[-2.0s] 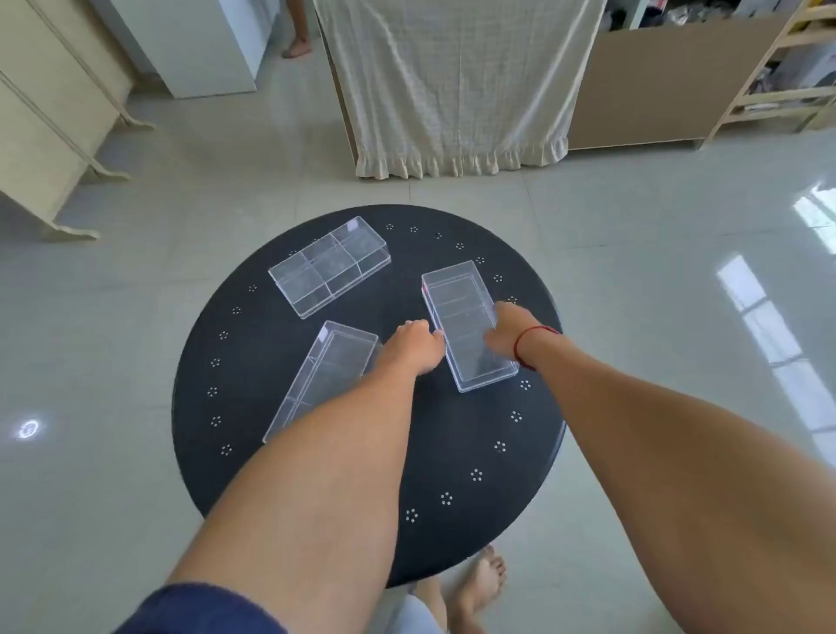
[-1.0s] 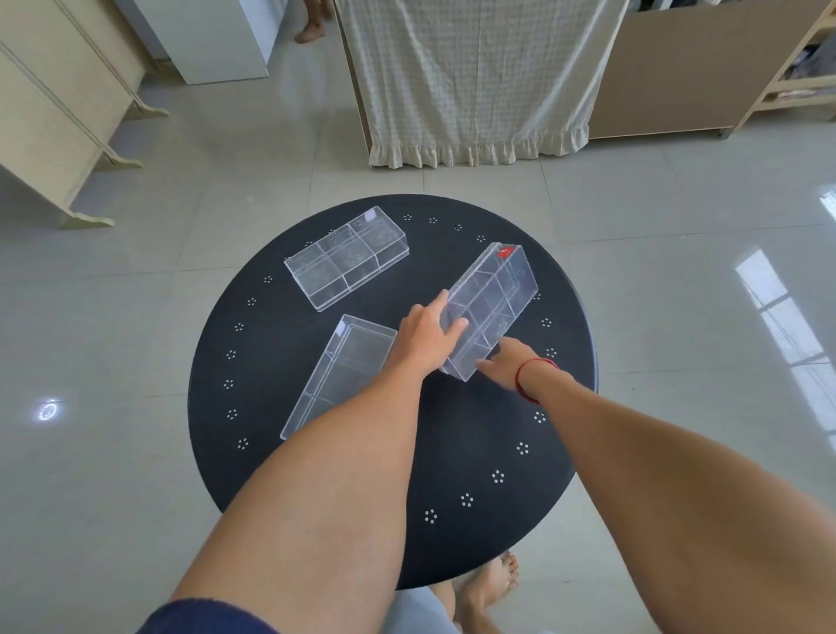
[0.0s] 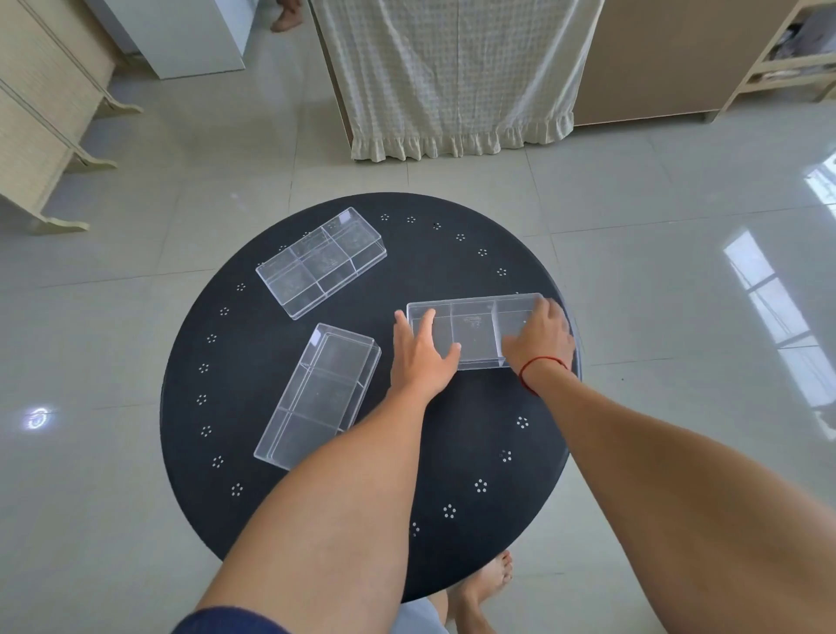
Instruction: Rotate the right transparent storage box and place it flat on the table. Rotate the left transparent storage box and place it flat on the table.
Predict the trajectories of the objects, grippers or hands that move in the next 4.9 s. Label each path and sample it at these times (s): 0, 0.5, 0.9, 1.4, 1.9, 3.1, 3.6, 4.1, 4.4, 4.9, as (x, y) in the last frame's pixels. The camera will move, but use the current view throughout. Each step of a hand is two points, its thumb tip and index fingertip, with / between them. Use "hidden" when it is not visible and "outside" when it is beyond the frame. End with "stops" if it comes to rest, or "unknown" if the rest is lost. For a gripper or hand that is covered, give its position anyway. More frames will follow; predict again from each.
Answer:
clear plastic storage box: (477, 332) (492, 360) stops
clear plastic storage box: (317, 397) (317, 397) (313, 399) (297, 374) (299, 363) (317, 374) (316, 390) (339, 446) stops
left hand: (454, 342)/(431, 308) (467, 365)/(454, 328) (362, 375)/(333, 346) (314, 374)/(316, 345) (277, 347)/(230, 346) (269, 372)/(258, 376) (293, 395)/(281, 355) (316, 456)/(306, 410) (313, 413)/(293, 378) (297, 306)/(283, 286)
right hand: (515, 335)/(538, 301) (529, 382)/(518, 343) (416, 359)/(411, 319) (341, 358)/(352, 336) (325, 337)/(366, 333) (337, 361)/(373, 335) (340, 395)/(340, 348) (361, 441)/(365, 409) (350, 424)/(362, 382) (335, 303)/(349, 277)

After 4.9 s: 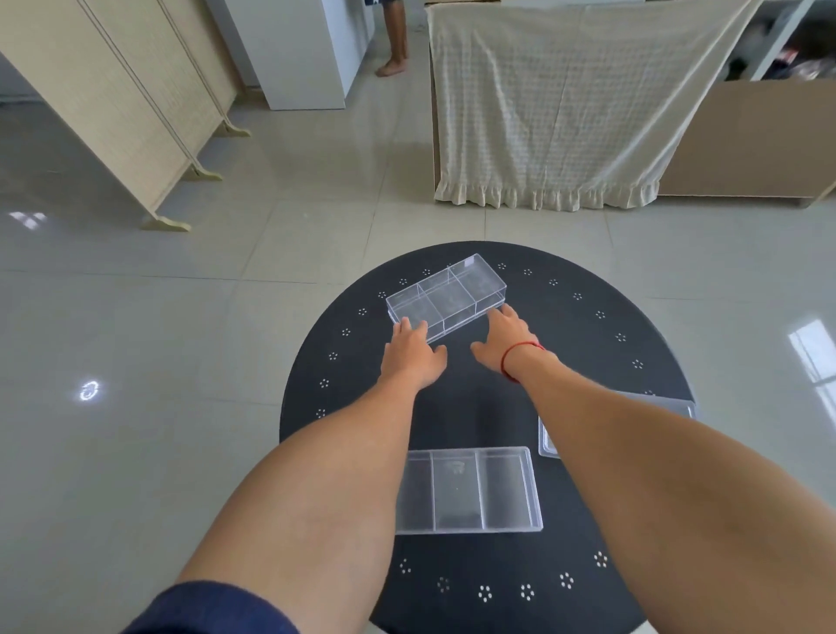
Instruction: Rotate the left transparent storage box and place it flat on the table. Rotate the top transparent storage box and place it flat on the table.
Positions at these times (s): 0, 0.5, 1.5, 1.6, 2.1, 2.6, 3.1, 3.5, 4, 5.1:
clear plastic storage box: (447, 297) (451, 296) (468, 307) (470, 307) (479, 341) (476, 344) (420, 323) (392, 309) (377, 302) (375, 300)
left hand: (439, 342)/(422, 321) (427, 299)/(409, 284) (426, 274)/(396, 276) (431, 276)/(409, 277) (456, 343)/(442, 331) (470, 348)/(457, 321) (410, 325)/(400, 298) (382, 311)/(371, 286) (366, 303)/(357, 279) (619, 419)/(603, 394)
right hand: (475, 346)/(486, 321) (470, 295)/(474, 291) (506, 265)/(541, 278) (509, 270)/(542, 281) (523, 346)/(535, 330) (514, 358)/(508, 329) (444, 333)/(451, 301) (408, 320)/(421, 289) (390, 312)/(406, 283) (645, 440)/(669, 403)

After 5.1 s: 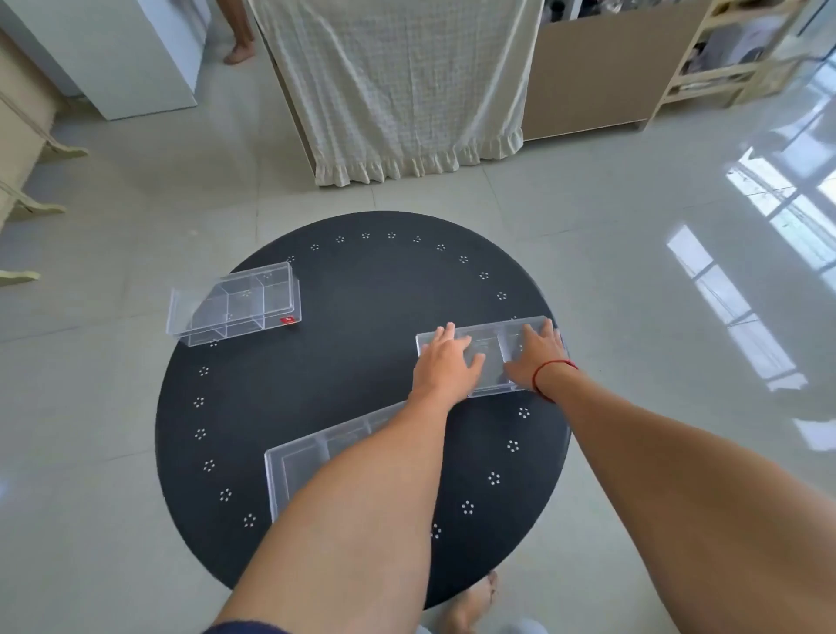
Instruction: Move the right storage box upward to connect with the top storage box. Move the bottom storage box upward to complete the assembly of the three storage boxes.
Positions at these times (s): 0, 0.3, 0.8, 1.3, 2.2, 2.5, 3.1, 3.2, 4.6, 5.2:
clear plastic storage box: (489, 357) (469, 343) (344, 352) (239, 382) (223, 356) (225, 354) stops
clear plastic storage box: (337, 454) (337, 454) (337, 454) (337, 454) (337, 454) (337, 454) (337, 454) (337, 454) (280, 446) (232, 423)
left hand: (479, 352)/(466, 333) (464, 355)/(443, 319) (337, 362)/(322, 334) (240, 389)/(221, 364) (218, 366)/(199, 341) (218, 364)/(199, 338) (218, 361)/(198, 337) (215, 359)/(195, 335) (268, 449)/(247, 418) (215, 425)/(189, 405)
right hand: (509, 364)/(526, 324) (494, 355)/(507, 315) (379, 366)/(379, 335) (276, 385)/(274, 356) (251, 362)/(254, 334) (252, 361)/(255, 332) (250, 360)/(256, 324) (243, 357)/(252, 320) (308, 449)/(301, 398) (255, 433)/(254, 385)

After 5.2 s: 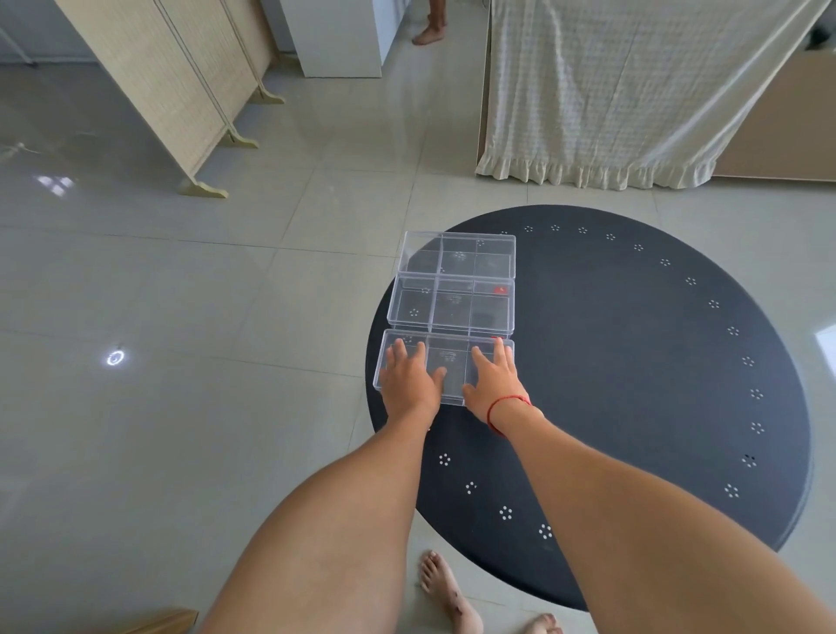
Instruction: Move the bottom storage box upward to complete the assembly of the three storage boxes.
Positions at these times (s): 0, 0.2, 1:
left hand: (440, 365)/(416, 339) (439, 360)/(416, 335) (444, 345)/(419, 322)
right hand: (474, 384)/(478, 340) (470, 378)/(476, 334) (484, 354)/(492, 319)

